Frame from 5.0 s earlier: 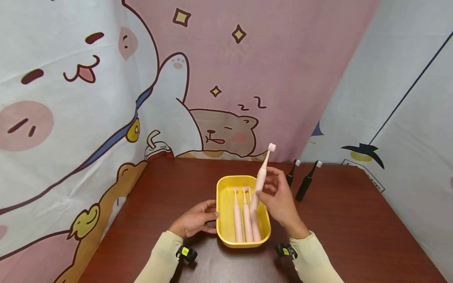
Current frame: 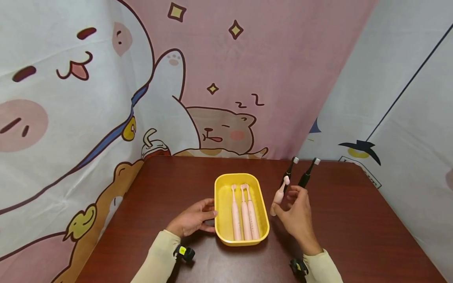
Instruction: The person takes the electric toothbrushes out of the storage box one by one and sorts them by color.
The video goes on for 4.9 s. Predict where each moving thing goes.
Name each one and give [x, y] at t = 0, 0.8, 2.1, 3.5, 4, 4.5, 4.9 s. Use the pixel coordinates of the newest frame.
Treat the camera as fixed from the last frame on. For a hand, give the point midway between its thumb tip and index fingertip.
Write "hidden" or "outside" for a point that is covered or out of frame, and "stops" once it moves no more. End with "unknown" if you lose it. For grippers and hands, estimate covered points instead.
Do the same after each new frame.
pink electric toothbrush: [235, 213] [235, 213] [235, 213] [227, 213] [228, 211] [232, 202] [240, 194]
right hand: [289, 197] [289, 188] [236, 211] [235, 221] [231, 212] [237, 205] [244, 198]

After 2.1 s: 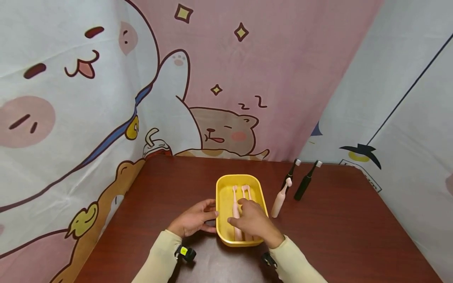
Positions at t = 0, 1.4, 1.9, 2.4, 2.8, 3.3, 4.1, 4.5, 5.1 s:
pink electric toothbrush: [236, 213] [229, 213] [230, 212] [234, 202] [242, 195] [257, 190] [290, 191] [309, 190] [310, 190]
right hand: [238, 212] [236, 222] [233, 213] [239, 206] [247, 199] [261, 197] [293, 196] [310, 195] [312, 194]

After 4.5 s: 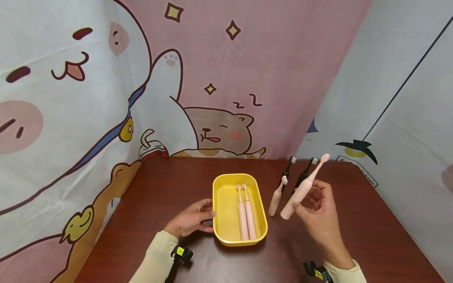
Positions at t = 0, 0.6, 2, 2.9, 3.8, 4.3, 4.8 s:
pink electric toothbrush: [304, 188] [306, 188] [291, 195] stops
right hand: [305, 193] [308, 192] [297, 198] [293, 198] [321, 182] [281, 185] [251, 192]

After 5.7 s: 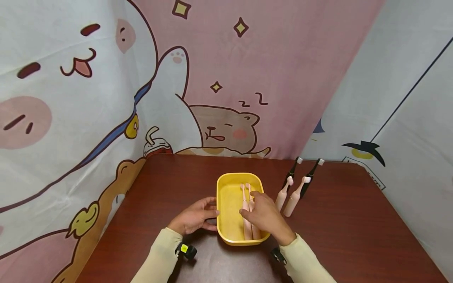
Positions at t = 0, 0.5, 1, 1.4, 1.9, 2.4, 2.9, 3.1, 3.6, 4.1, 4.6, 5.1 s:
pink electric toothbrush: [246, 212] [246, 212] [243, 213] [242, 213] [241, 212] [236, 213] [234, 213] [232, 212] [236, 208] [244, 202] [269, 194] [297, 191]
right hand: [251, 203] [247, 211] [244, 214] [244, 218] [243, 219] [244, 221] [239, 216] [238, 217] [241, 210] [250, 205] [273, 200] [300, 196]

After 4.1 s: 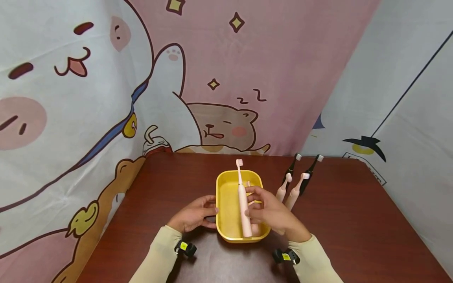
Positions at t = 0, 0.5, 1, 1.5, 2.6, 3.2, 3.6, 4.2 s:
pink electric toothbrush: [243, 200] [267, 192] [296, 188] [320, 186] [317, 190] [310, 192] stops
right hand: [249, 202] [271, 197] [298, 194] [320, 192] [320, 192] [314, 195] [312, 197] [311, 199]

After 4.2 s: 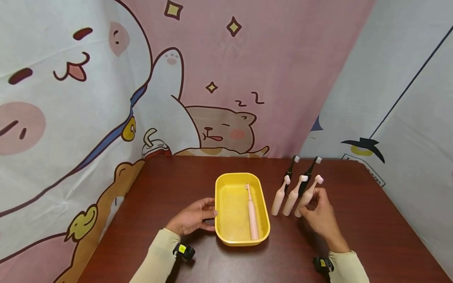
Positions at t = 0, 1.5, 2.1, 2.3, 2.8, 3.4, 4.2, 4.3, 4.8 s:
pink electric toothbrush: [252, 212] [252, 212] [252, 212] [252, 212] [252, 212] [250, 212] [247, 211] [245, 211] [241, 213]
right hand: [310, 201] [320, 190] [267, 193] [257, 197] [252, 200] [248, 202] [245, 208] stops

